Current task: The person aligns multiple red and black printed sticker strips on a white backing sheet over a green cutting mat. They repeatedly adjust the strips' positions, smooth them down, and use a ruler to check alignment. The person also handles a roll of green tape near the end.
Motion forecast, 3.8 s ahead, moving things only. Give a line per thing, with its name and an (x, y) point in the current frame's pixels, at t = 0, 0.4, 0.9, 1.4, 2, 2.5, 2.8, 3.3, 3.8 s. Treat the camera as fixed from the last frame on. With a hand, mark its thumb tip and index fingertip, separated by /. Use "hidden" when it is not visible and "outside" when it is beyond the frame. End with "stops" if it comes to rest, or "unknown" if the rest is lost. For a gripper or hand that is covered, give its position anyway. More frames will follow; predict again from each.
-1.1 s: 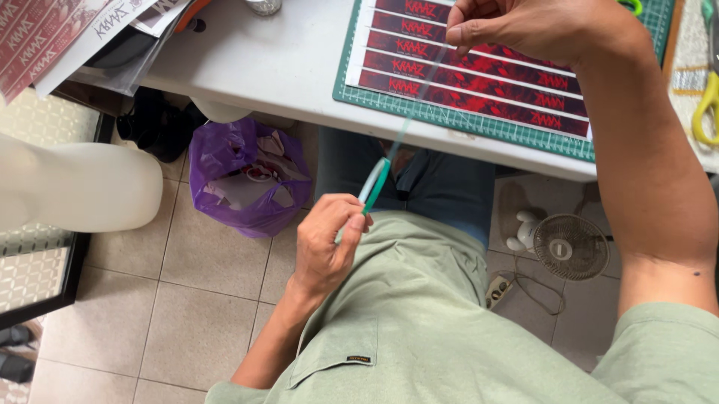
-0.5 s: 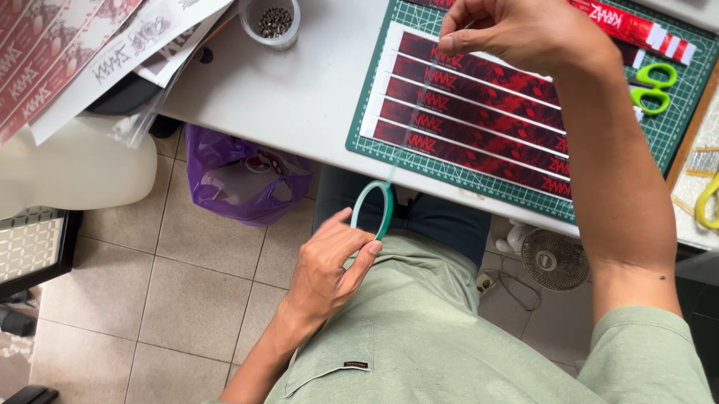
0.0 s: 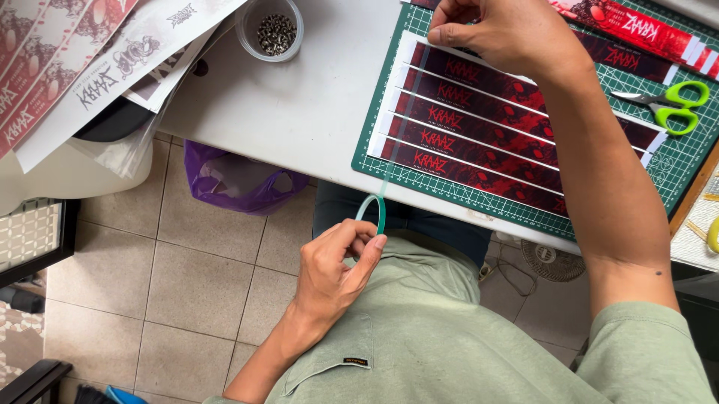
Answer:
green tape roll: (371, 220) (373, 211) (372, 205) stops
left hand: (383, 238)/(374, 238) (382, 222)/(374, 219) (379, 216)/(375, 218) (370, 235)/(371, 237) (375, 222)/(370, 228) (377, 218)/(374, 224) stops
right hand: (430, 37)/(436, 32) (424, 26)/(430, 20) stops

